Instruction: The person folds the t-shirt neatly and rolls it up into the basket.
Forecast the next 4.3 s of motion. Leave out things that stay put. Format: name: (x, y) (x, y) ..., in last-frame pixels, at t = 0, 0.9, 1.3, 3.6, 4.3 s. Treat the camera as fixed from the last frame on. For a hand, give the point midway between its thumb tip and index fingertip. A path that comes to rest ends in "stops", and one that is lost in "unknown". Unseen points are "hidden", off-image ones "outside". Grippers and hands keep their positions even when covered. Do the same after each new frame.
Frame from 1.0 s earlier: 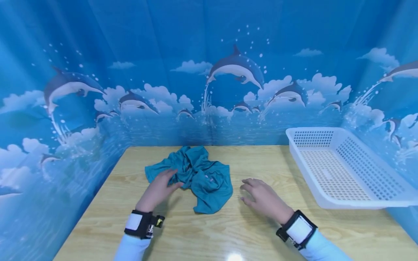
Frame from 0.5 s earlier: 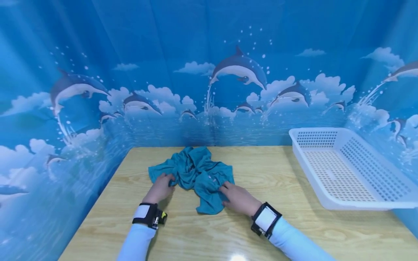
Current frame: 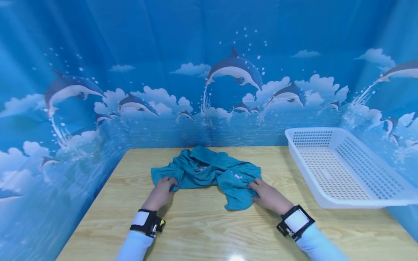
teal t-shirt: (210, 173) (233, 181) (233, 180) (250, 112) (234, 189)
left hand: (175, 189) (203, 179) (207, 182) (154, 99) (182, 217)
right hand: (248, 195) (263, 210) (266, 210) (338, 95) (285, 223)

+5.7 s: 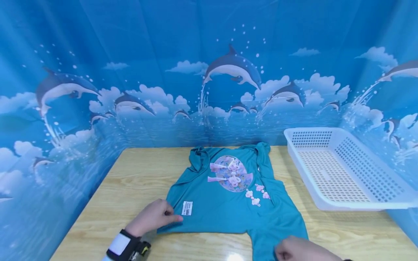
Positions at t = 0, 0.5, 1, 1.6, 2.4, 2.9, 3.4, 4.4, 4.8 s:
left hand: (174, 220) (194, 176) (190, 172) (159, 179) (176, 165) (164, 158) (163, 173) (192, 163) (190, 165)
right hand: outside (264, 187) (273, 190) unknown

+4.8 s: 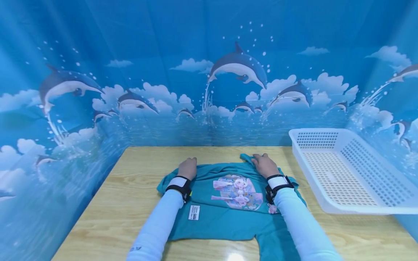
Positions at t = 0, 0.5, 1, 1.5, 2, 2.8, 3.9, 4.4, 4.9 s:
left hand: (194, 165) (189, 158) (194, 163) (194, 164) (223, 225) (185, 211) (180, 250) (178, 247) (174, 235)
right hand: (252, 159) (267, 151) (262, 163) (265, 165) (260, 178) (271, 186) unknown

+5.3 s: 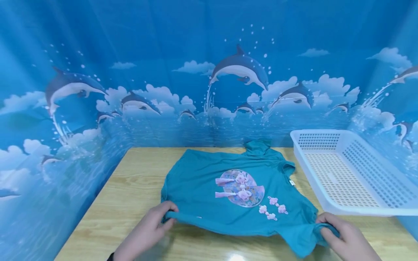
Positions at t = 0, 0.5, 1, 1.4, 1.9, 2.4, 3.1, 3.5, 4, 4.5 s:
teal t-shirt: (234, 196) (235, 204) (236, 199) (234, 196) (234, 197) (233, 196) (232, 195) (232, 196) (232, 207) (233, 212)
left hand: (177, 218) (163, 241) (171, 199) (177, 189) (176, 190) (176, 189) (185, 210) (181, 213) (178, 225) (178, 215)
right hand: (316, 225) (334, 251) (304, 200) (287, 185) (268, 200) (256, 185) (278, 217) (286, 216) (287, 231) (289, 229)

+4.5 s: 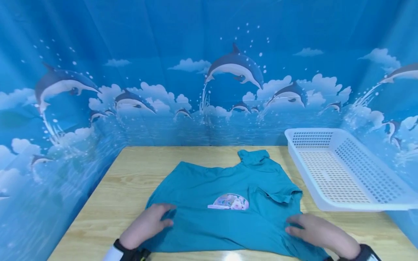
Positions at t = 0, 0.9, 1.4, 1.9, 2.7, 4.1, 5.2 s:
left hand: (174, 215) (192, 176) (188, 177) (186, 169) (175, 172) (171, 225) (182, 208)
right hand: (284, 226) (260, 174) (260, 172) (260, 165) (275, 161) (285, 258) (275, 216)

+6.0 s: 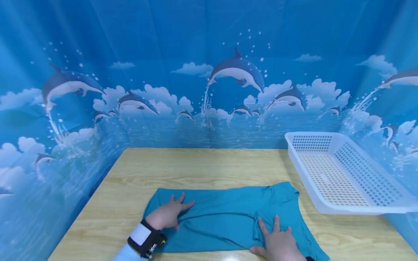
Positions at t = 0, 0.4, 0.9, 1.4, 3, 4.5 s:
teal t-shirt: (230, 219) (230, 213) (226, 203) (221, 196) (216, 192) (231, 197)
left hand: (185, 216) (185, 214) (189, 211) (196, 212) (238, 181) (231, 169)
right hand: (254, 235) (250, 218) (249, 198) (248, 186) (201, 236) (235, 240)

